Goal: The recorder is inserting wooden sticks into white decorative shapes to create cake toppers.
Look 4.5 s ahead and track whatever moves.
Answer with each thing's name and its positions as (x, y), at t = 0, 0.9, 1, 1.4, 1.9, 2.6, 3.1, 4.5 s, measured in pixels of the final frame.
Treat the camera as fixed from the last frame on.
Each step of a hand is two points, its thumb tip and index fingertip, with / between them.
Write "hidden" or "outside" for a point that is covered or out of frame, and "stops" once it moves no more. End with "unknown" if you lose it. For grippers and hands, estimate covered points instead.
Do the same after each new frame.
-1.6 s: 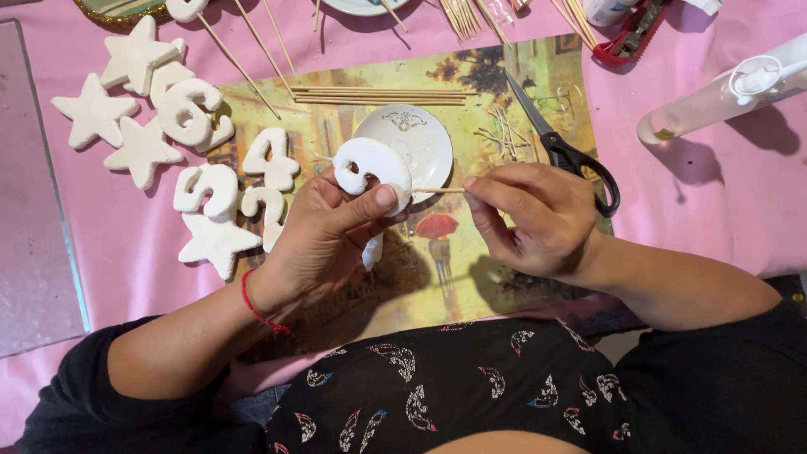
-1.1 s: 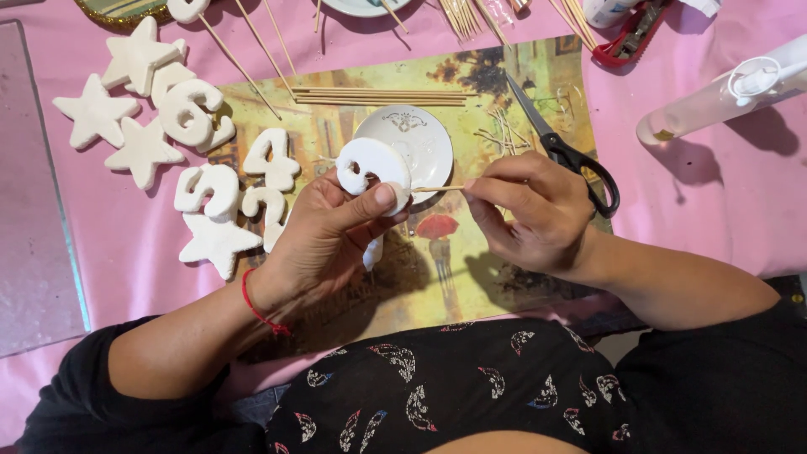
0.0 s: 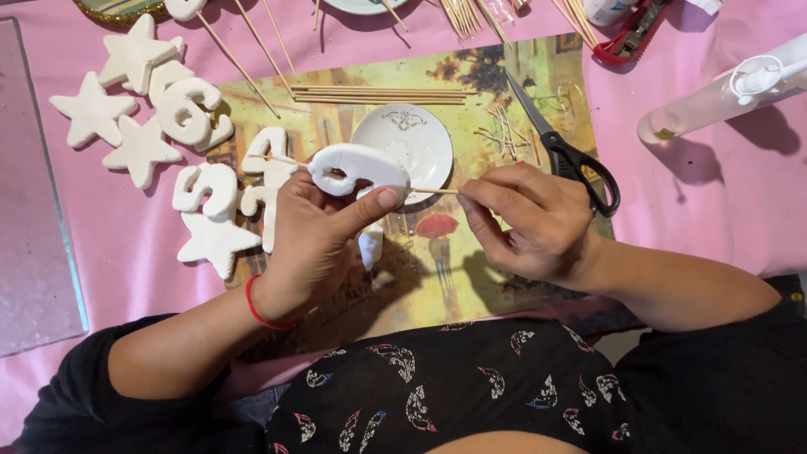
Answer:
white number 9 shape: (361, 170) (366, 178) (367, 179) (370, 161) (375, 162) (376, 168) stops
long wooden skewer: (451, 192) (439, 199) (439, 200) (438, 189) (432, 193) (433, 199) (477, 208) (511, 203)
left hand: (394, 189)/(367, 169) (397, 201)/(382, 173) (398, 201)/(383, 174) (386, 194)/(373, 155) (398, 193)/(392, 178) (415, 188)/(394, 182) (407, 187)/(382, 184) (403, 186)/(390, 184)
right hand: (466, 185)/(465, 191) (456, 207)/(448, 197) (456, 207)/(448, 197) (445, 197)/(446, 194) (438, 204)/(437, 206) (438, 194)/(430, 211) (437, 192)/(422, 172) (424, 234)/(418, 169)

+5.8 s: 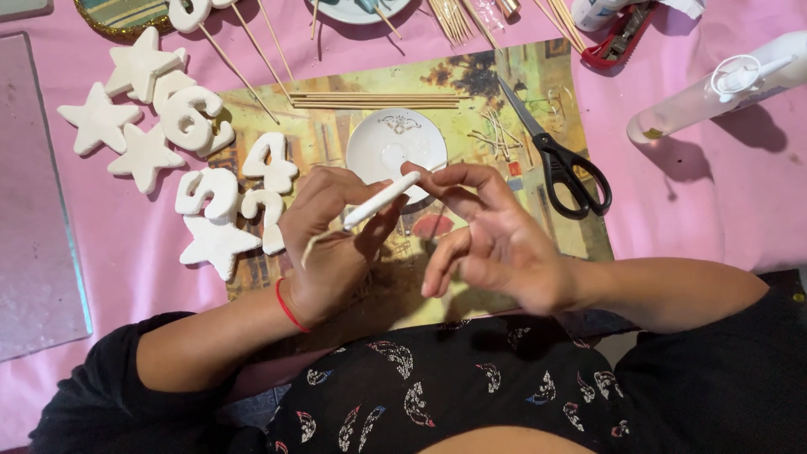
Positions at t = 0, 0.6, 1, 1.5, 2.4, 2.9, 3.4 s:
white number 9 shape: (381, 199) (362, 166) (364, 168) (365, 172) (360, 168) (362, 168) hidden
long wooden skewer: (436, 168) (488, 202) (497, 206) (498, 187) (459, 199) (464, 205) hidden
left hand: (400, 205)/(384, 199) (381, 191)/(376, 172) (370, 185)/(379, 168) (379, 192)/(380, 174) (376, 188)/(366, 174) (377, 187)/(367, 167) unknown
right hand: (456, 274)/(438, 172) (423, 249)/(439, 237) (410, 262)/(421, 246) (441, 252)/(440, 277) (422, 226)/(466, 234) (485, 165)/(525, 144) (503, 83)/(537, 44)

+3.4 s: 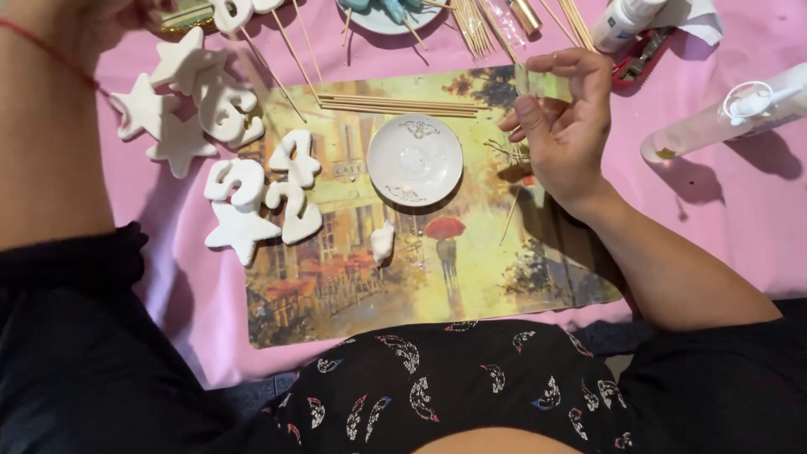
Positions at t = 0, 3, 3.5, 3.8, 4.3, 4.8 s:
white number 4 shape: (295, 156) (295, 156) (295, 156) (295, 156) (295, 156) (299, 121)
right hand: (522, 94)/(557, 59) outside/(111, 442) outside/(232, 453) outside/(402, 406) (486, 219)/(502, 212) (503, 190)/(509, 192)

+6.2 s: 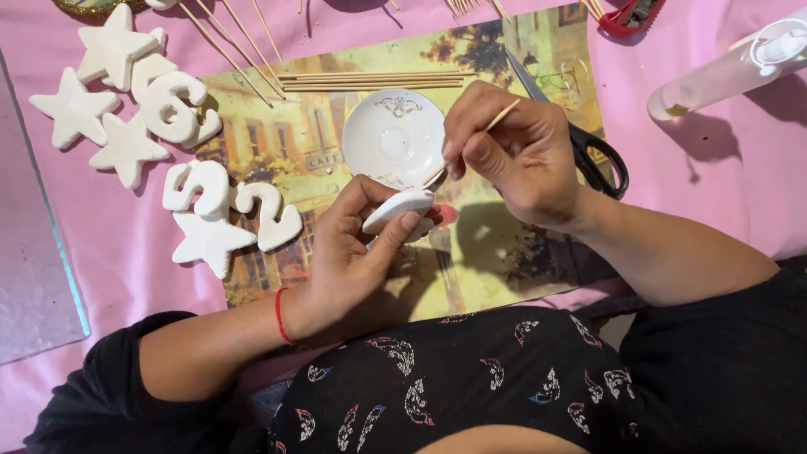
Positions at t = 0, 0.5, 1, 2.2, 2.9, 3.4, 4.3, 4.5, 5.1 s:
white number 4 shape: (398, 209) (406, 212) (412, 223) (415, 228) (405, 232) (407, 227) (405, 229) stops
short wooden stick: (473, 143) (490, 140) (470, 187) (466, 182) (450, 187) (458, 177) (466, 202) (456, 189) (445, 189)
left hand: (410, 222)/(400, 211) (420, 225)/(417, 207) (426, 240)/(418, 206) (442, 238)/(433, 217) (435, 228)/(426, 210) (436, 231)/(425, 212) (426, 236)/(417, 213) (432, 233)/(423, 212) (429, 235)/(419, 220)
right hand: (465, 148)/(456, 157) (467, 164)/(458, 145) (463, 192)/(462, 190) (461, 176)/(458, 195) (436, 186)/(442, 205) (451, 171)/(443, 190) (452, 213)/(446, 212) (451, 199)/(443, 206) (436, 198)/(432, 210)

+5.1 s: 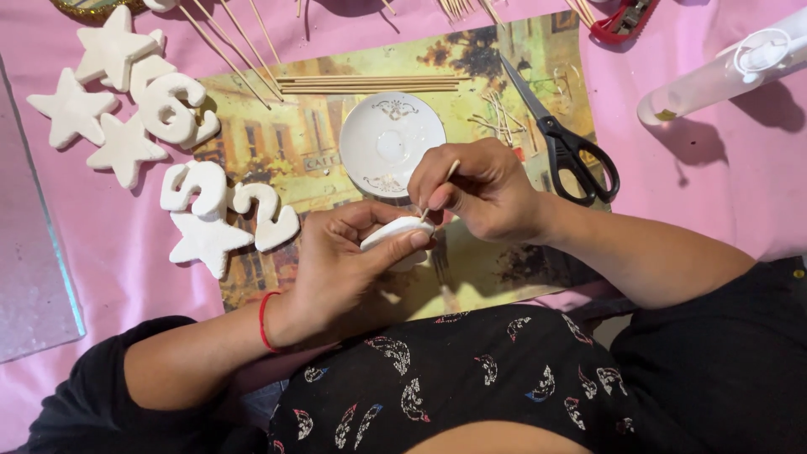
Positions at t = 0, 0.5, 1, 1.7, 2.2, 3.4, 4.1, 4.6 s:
short wooden stick: (440, 190) (437, 193) (435, 192) (443, 191) (446, 184) (435, 221) (435, 221) hidden
left hand: (424, 237)/(414, 222) (421, 231)/(412, 219) (422, 227)/(413, 215) (425, 233)/(417, 217) (426, 239)/(421, 221) (400, 241)/(404, 218) (405, 239)/(409, 219) (409, 238)/(410, 217)
right hand: (431, 199)/(427, 211) (430, 203)/(423, 212) (423, 204)/(420, 216) (433, 195)/(430, 212) (436, 186)/(429, 207) (438, 205)/(427, 216) (431, 206)/(432, 211) (420, 207)/(425, 188)

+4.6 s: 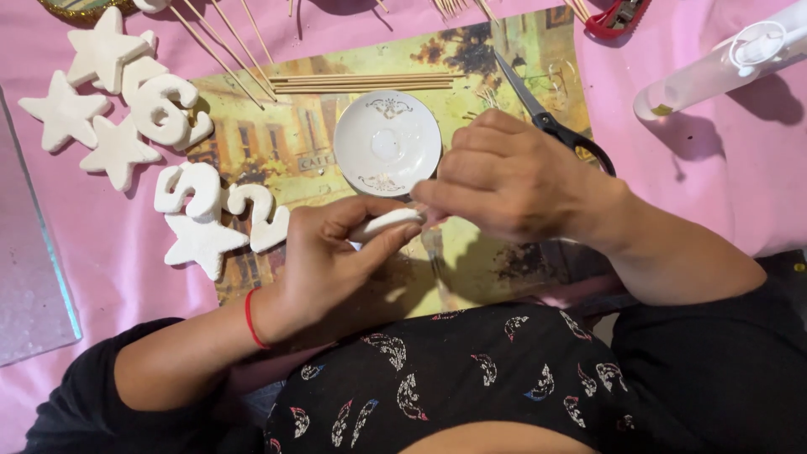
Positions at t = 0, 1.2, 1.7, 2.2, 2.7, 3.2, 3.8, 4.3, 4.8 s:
white number 4 shape: (387, 224) (391, 225) (395, 205) (380, 199) (379, 206) (378, 205) (384, 211) stops
short wooden stick: hidden (430, 209) (435, 180) (425, 186) (430, 197) (425, 197) (434, 203) (430, 203) (437, 198)
left hand: (409, 235)/(409, 214) (412, 237)/(416, 223) (393, 223)/(404, 205) (398, 214)/(397, 204) (399, 223)/(400, 215) (398, 220)/(401, 212) (403, 228)/(403, 218) stops
right hand: (419, 204)/(424, 185) (430, 191)/(434, 191) (441, 160)/(443, 178) (436, 159)/(426, 174) (420, 195)/(433, 183) (415, 205)/(433, 182) (420, 198)/(452, 191) (421, 199)/(441, 189) (424, 200)/(451, 179)

